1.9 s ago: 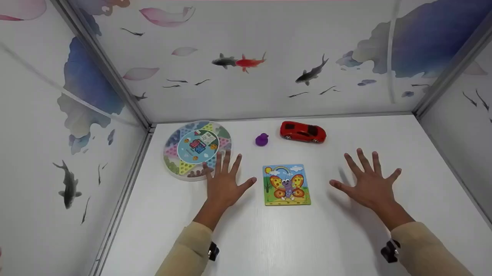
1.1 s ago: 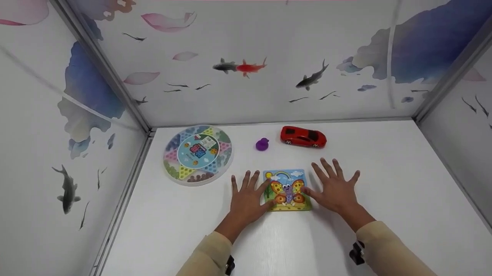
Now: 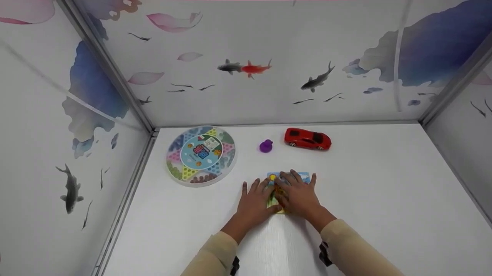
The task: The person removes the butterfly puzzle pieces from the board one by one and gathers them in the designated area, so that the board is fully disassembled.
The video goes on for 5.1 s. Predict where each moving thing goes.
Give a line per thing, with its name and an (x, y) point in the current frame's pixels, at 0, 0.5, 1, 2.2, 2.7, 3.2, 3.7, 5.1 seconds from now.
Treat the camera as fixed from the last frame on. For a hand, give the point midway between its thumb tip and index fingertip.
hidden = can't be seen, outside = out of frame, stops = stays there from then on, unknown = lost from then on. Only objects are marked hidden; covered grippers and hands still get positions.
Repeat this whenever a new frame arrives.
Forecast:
puzzle piece with yellow sun: (274, 178) (274, 178) (273, 178) hidden hidden hidden hidden (318, 178)
right hand: (278, 188) (276, 191) (276, 191) (274, 183) (274, 185) (273, 184) (273, 187) (319, 182)

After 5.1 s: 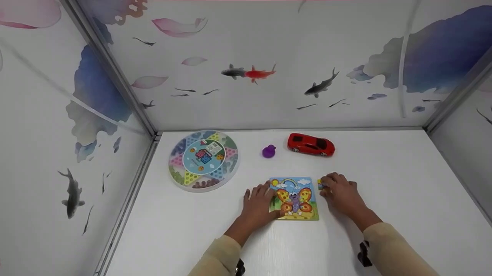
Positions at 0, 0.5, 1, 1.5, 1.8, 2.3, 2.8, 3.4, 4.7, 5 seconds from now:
right hand: (323, 188) (325, 187) (325, 187) (314, 188) (300, 191) (292, 188) stops

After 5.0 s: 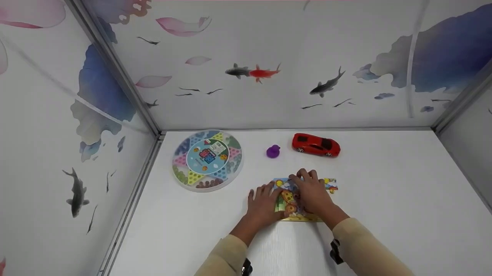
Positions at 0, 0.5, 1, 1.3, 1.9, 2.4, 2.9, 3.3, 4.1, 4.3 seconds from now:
puzzle piece with rainbow: (293, 183) (303, 184) (320, 182) (338, 183) (345, 184) stops
right hand: (295, 186) (306, 187) (324, 183) (339, 184) (349, 187) (346, 186) (344, 185) (321, 188) (309, 188) (308, 189)

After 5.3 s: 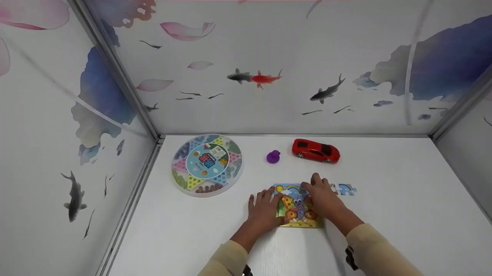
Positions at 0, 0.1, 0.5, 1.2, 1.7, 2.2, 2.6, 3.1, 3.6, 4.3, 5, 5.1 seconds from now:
puzzle piece with cloud and wing tip: (307, 189) (307, 189) (306, 189) (320, 188) (348, 187) (361, 189) (360, 189) (359, 188) (361, 189) stops
right hand: (304, 194) (305, 195) (306, 197) (323, 194) (348, 192) (364, 195) (363, 194) (363, 195) (341, 192) (288, 205) (282, 205) (283, 206)

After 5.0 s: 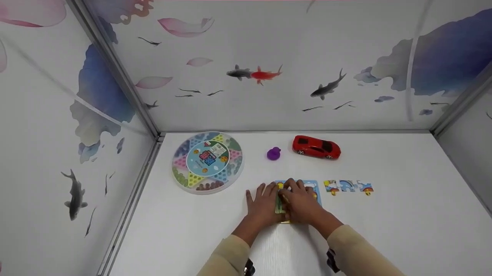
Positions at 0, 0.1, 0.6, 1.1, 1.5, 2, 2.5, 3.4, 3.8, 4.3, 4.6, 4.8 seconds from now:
puzzle piece with tree and yellow wing: (281, 200) (281, 200) (281, 200) (281, 200) (281, 199) (294, 195) (319, 196) (336, 199) stops
right hand: (283, 202) (283, 202) (284, 202) (282, 202) (283, 205) (294, 200) (317, 195) (333, 201) (332, 201) (325, 200) (306, 201) (299, 200)

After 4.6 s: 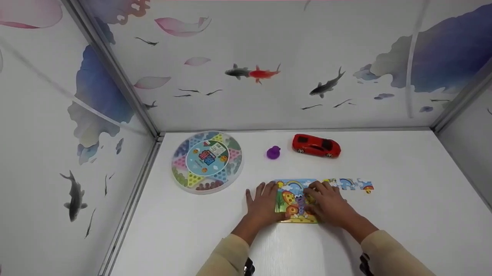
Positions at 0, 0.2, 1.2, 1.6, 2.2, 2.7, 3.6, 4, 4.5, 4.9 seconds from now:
puzzle piece with purple butterfly face: (300, 199) (300, 199) hidden hidden hidden (297, 197) (297, 196) (305, 197) (332, 197) (353, 199)
right hand: (306, 200) (298, 199) (296, 201) (295, 200) (295, 203) (295, 206) (297, 198) (309, 205) (332, 204) (351, 206)

